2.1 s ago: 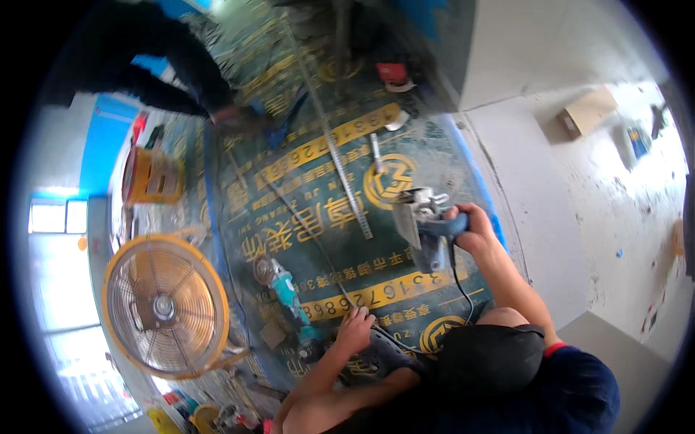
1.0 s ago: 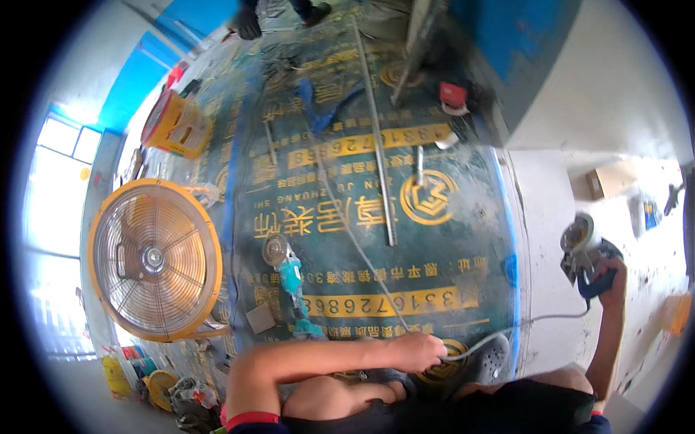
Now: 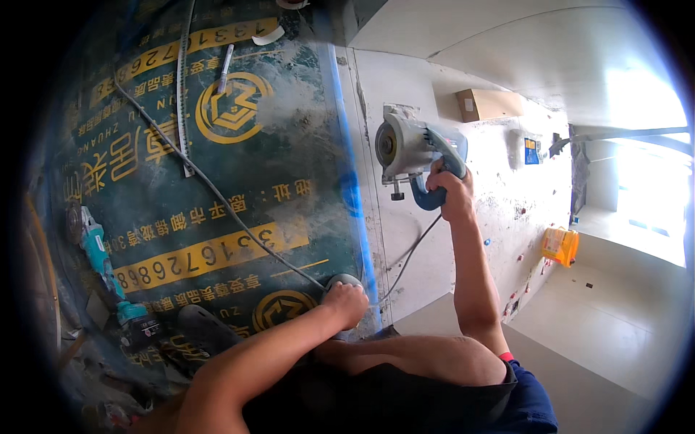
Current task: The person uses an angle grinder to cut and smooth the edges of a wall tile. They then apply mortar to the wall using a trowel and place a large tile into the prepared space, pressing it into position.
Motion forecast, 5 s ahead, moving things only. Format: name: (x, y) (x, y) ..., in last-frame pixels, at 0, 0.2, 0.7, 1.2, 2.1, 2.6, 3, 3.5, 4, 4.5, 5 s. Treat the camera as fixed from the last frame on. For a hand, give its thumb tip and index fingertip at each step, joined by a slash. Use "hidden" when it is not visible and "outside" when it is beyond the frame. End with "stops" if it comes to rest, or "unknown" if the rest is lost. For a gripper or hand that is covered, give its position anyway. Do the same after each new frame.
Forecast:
grey and blue handheld tile saw: (418, 152) (412, 150) (405, 144) (403, 144) (401, 143) (403, 148) (403, 150) (403, 151) (403, 153) stops
right hand: (437, 178)/(437, 170) (431, 173)/(430, 170) (422, 163)/(421, 161) (420, 162)/(419, 160) (420, 160)/(419, 157) (423, 165)/(421, 162) (424, 165)/(422, 162) (425, 167)/(422, 165) (425, 169)/(423, 167) stops

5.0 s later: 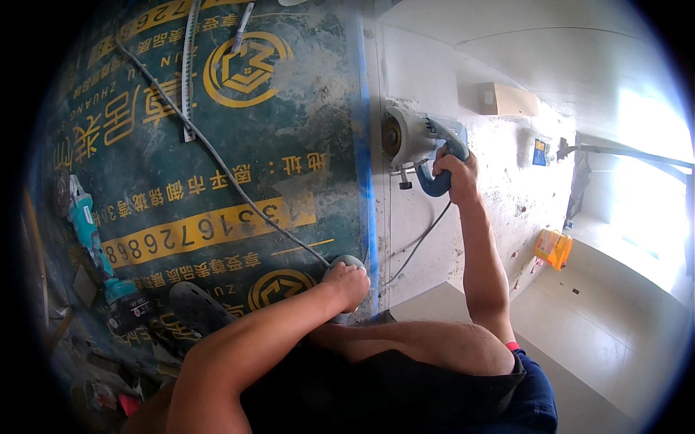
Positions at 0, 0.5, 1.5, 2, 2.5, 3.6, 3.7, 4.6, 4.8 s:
grey and blue handheld tile saw: (422, 142) (422, 144) (422, 149) (422, 153) (423, 156) (423, 163) (423, 163) (422, 168) (422, 169)
right hand: (442, 162)/(440, 159) (442, 164)/(440, 161) (443, 168)/(441, 164) (444, 170)/(442, 169) (444, 174)/(442, 171) (443, 182)/(441, 179) (444, 182)/(441, 179) (442, 188)/(441, 185) (442, 190)/(441, 186)

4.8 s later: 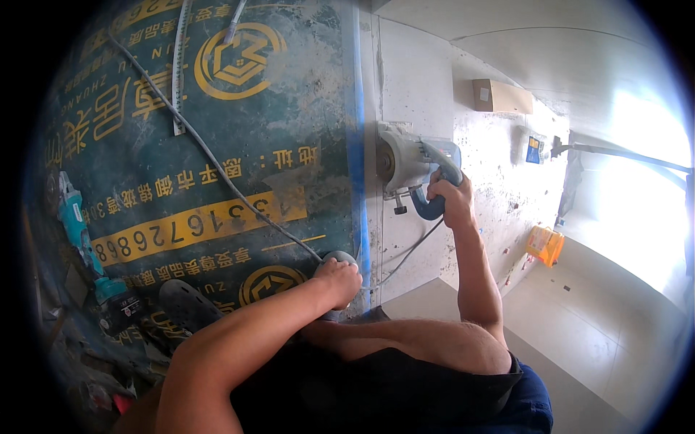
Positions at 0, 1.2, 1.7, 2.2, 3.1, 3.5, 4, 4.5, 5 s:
grey and blue handheld tile saw: (416, 165) (417, 174) (416, 176) (415, 179) (416, 185) (416, 187) (416, 191) stops
right hand: (436, 186)/(435, 182) (437, 195)/(434, 192) (436, 199)/(434, 195) (435, 202)/(434, 199) (435, 208)/(433, 205) (434, 211)/(434, 206) (434, 215)/(434, 211) (434, 217)/(433, 211) (434, 221)/(433, 216)

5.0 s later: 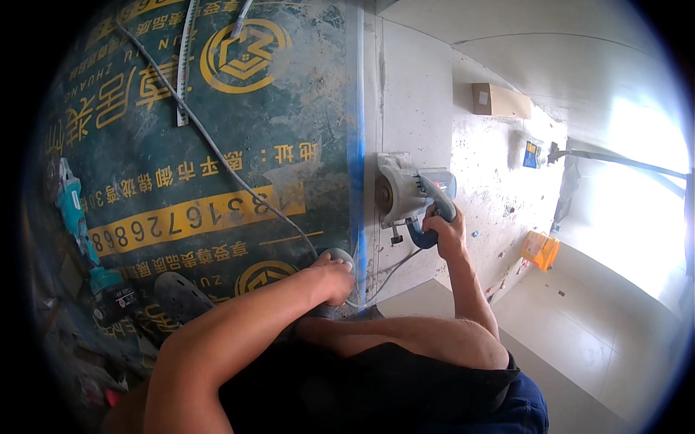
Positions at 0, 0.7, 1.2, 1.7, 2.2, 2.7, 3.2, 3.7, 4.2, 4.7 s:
grey and blue handheld tile saw: (414, 195) (413, 199) (413, 202) (413, 204) (412, 206) (413, 210) (412, 213) (412, 215) (412, 218) (411, 222)
right hand: (431, 221)/(430, 215) (430, 226)/(429, 219) (430, 229)/(429, 222) (430, 231)/(429, 225) (429, 235)/(428, 228) (429, 239)/(428, 232) (428, 241)/(428, 235) (428, 244)/(427, 238) (427, 248)/(427, 242) (426, 251)/(426, 245)

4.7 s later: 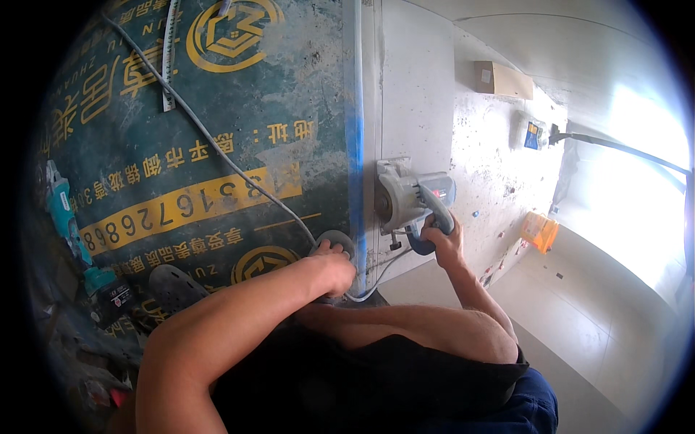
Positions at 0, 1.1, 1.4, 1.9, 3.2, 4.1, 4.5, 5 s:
grey and blue handheld tile saw: (413, 202) (413, 208) (413, 209) (412, 212) (412, 218) (411, 224) stops
right hand: (429, 231)/(428, 225) (427, 239)/(427, 232) (427, 241)/(427, 234) (426, 244)/(427, 238) (424, 251)/(425, 245) (424, 258)/(424, 250) (423, 260)/(424, 252) (421, 263)/(423, 256)

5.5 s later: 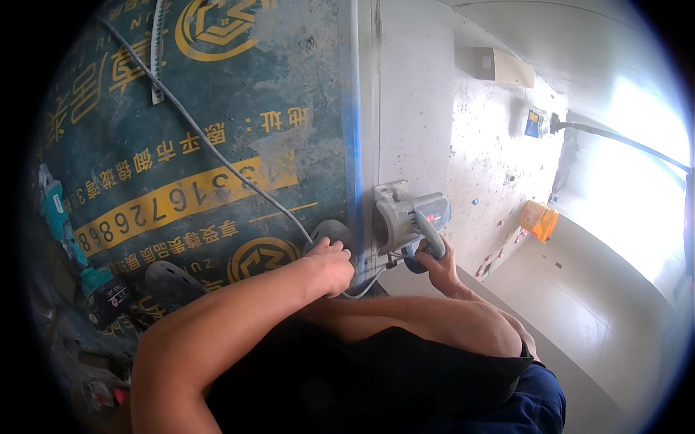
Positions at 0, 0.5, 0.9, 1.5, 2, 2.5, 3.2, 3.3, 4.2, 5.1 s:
grey and blue handheld tile saw: (409, 221) (409, 223) (409, 226) (409, 231) (408, 233) (409, 237) (408, 239) (409, 239) (409, 244) (409, 247)
right hand: (421, 256)/(422, 250) (420, 259)/(422, 253) (420, 261)/(422, 255) (419, 265)/(421, 259) (418, 267)/(420, 261) (419, 270)/(421, 263) (416, 273)/(418, 266) (415, 274)/(417, 266) (416, 278)/(419, 271) (416, 281)/(417, 270)

